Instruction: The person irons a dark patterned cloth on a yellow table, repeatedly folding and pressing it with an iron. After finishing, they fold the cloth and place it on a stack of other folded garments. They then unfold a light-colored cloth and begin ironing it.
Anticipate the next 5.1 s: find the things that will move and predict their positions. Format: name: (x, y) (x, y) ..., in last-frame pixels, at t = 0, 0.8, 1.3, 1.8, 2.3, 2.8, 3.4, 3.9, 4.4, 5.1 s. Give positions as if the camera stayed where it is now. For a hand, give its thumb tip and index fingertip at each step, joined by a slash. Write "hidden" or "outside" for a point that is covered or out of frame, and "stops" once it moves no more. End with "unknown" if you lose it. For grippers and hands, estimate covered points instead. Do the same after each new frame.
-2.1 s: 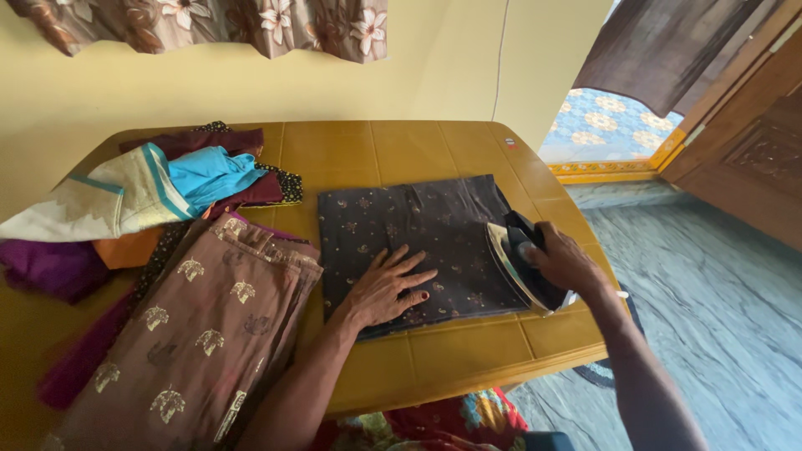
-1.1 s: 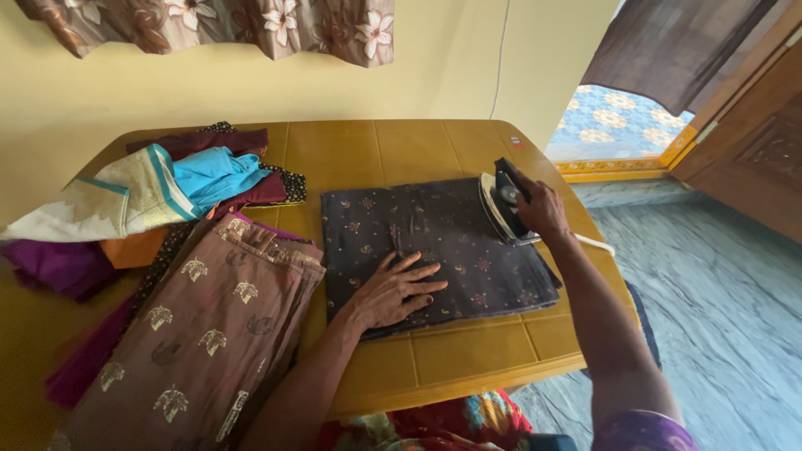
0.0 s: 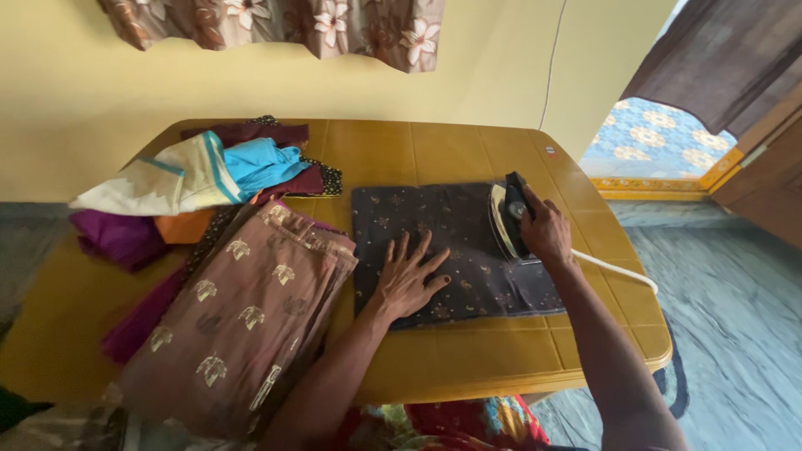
black clothes iron: (511, 217) (482, 240) (471, 232) (437, 257) (441, 216) (538, 267) (575, 232) (641, 257) stops
left hand: (447, 281)/(445, 250) (448, 276)/(443, 245) (395, 247)/(391, 222) stops
right hand: (526, 212)/(527, 188) (496, 234)/(496, 205) (483, 225)/(484, 196) (456, 250)/(451, 218) (455, 207)/(450, 179) (556, 262)/(554, 234) (581, 221)/(595, 219) (638, 276)/(667, 270) (641, 277)/(654, 272) (662, 297)/(691, 302)

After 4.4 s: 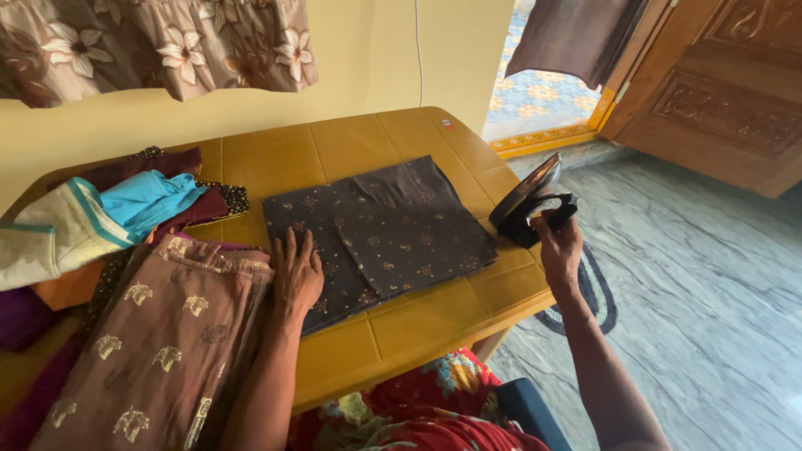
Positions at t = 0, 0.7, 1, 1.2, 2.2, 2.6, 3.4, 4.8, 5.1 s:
dark patterned cloth: (376, 238) (376, 238) (376, 238) (376, 238) (355, 239) (277, 232) (258, 245) (272, 240) (265, 245)
left hand: (316, 253)/(309, 231) (315, 257)/(305, 236) (314, 272)/(290, 252) (315, 279)/(282, 257) (306, 281)/(271, 262) (298, 280)/(277, 262) (291, 275)/(262, 254) (307, 271)/(286, 251) (311, 269)/(273, 256)
right hand: (538, 221)/(547, 214) (555, 235)/(579, 232) (475, 272)/(489, 249) (466, 260)/(500, 235) (461, 233)/(466, 230) (344, 259)/(335, 225) (322, 295)/(312, 277) (384, 260)/(384, 267) (414, 228)/(430, 205)

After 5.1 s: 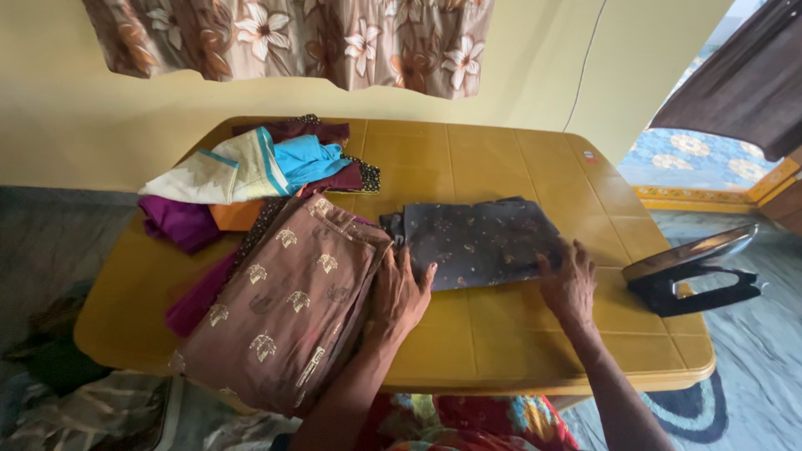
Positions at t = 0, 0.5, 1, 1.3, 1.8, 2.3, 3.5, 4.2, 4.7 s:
black clothes iron: (689, 272) (689, 272) (689, 272) (683, 262) (536, 245) (455, 240) (463, 249) (478, 222) (520, 258)
dark patterned cloth: (476, 243) (495, 252) (507, 251) stops
left hand: (433, 266)/(401, 243) (439, 271)/(426, 241) (440, 284)/(436, 253) (435, 269)/(427, 252) (432, 272)/(423, 253) (432, 277)/(417, 259) (425, 278)/(417, 265) (430, 285)/(440, 267) (427, 282)/(442, 270)
right hand: (539, 257)/(562, 239) (560, 293)/(567, 271) (673, 303)/(725, 300) (684, 287)/(699, 290) (554, 234)/(572, 224) (465, 225)/(470, 204) (476, 245)/(472, 220) (486, 214)/(482, 193) (531, 255)/(527, 230)

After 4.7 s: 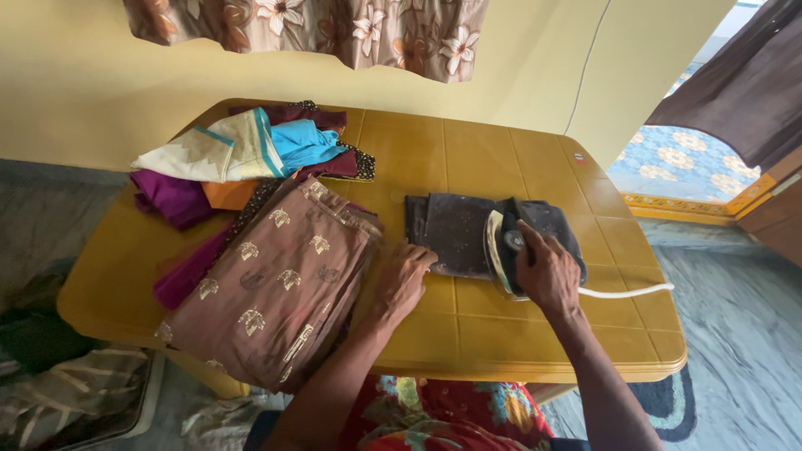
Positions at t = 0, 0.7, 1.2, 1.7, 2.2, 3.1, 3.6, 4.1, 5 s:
black clothes iron: (511, 248) (521, 213) (546, 252) (542, 218) (574, 266) (563, 257) (512, 225) (502, 236) (433, 209)
right hand: (522, 247)/(520, 222) (534, 210)/(535, 186) (565, 253)/(562, 226) (553, 213)/(557, 191) (596, 266)/(608, 243) (582, 253)/(591, 232) (527, 221)/(535, 199) (515, 233)/(523, 208) (447, 201)/(451, 177)

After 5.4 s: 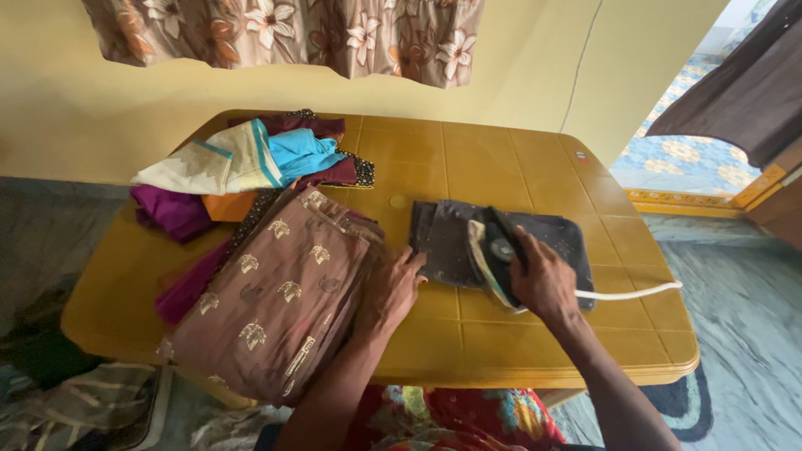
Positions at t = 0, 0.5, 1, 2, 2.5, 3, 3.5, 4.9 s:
black clothes iron: (496, 258) (515, 216) (552, 261) (587, 228) (646, 238) (660, 270) (669, 261) (677, 274)
dark patterned cloth: (466, 246) (466, 246) (466, 246) (466, 246) (466, 246) (466, 246) (466, 246) (518, 250)
left hand: (422, 277)/(422, 257) (424, 273)/(424, 255) (421, 277)/(421, 263) (466, 293)/(465, 260) (465, 285)/(468, 259) (462, 283)/(468, 258) (464, 283)/(468, 257) (436, 281)/(452, 255)
right hand: (514, 257)/(518, 227) (529, 213)/(536, 193) (566, 264)/(573, 234) (604, 227)/(611, 208) (657, 261)/(672, 244) (650, 307)/(677, 300) (637, 294)/(672, 293) (579, 310)/(575, 279)

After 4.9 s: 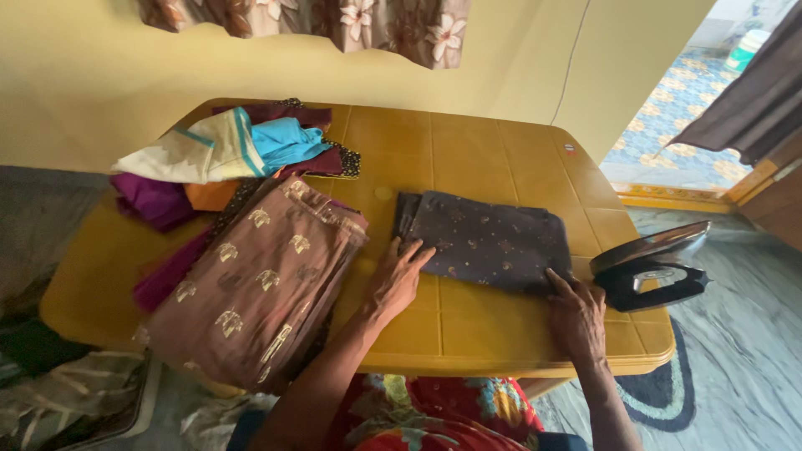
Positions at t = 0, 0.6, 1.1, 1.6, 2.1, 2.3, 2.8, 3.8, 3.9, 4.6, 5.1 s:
black clothes iron: (649, 268) (649, 268) (649, 268) (649, 268) (649, 268) (649, 268) (649, 268) (523, 244) (523, 244) (516, 218) (484, 243)
dark patterned cloth: (484, 242) (475, 258) (503, 280) (479, 245) (461, 241) stops
left hand: (413, 274)/(430, 248) (410, 278)/(418, 254) (428, 273)/(426, 246) (392, 186)/(379, 169) (430, 245)/(427, 217) (428, 245)/(425, 217) (410, 264)/(392, 232) (404, 257)/(395, 232) stops
right hand: (554, 303)/(551, 272) (569, 300)/(563, 288) (571, 311)/(581, 296) (583, 209)/(595, 197) (486, 247)/(490, 222) (488, 246)/(492, 221) (643, 306)/(677, 305) (532, 233)/(552, 216) (533, 244)/(549, 219) (533, 220)/(537, 201) (502, 247)/(507, 224)

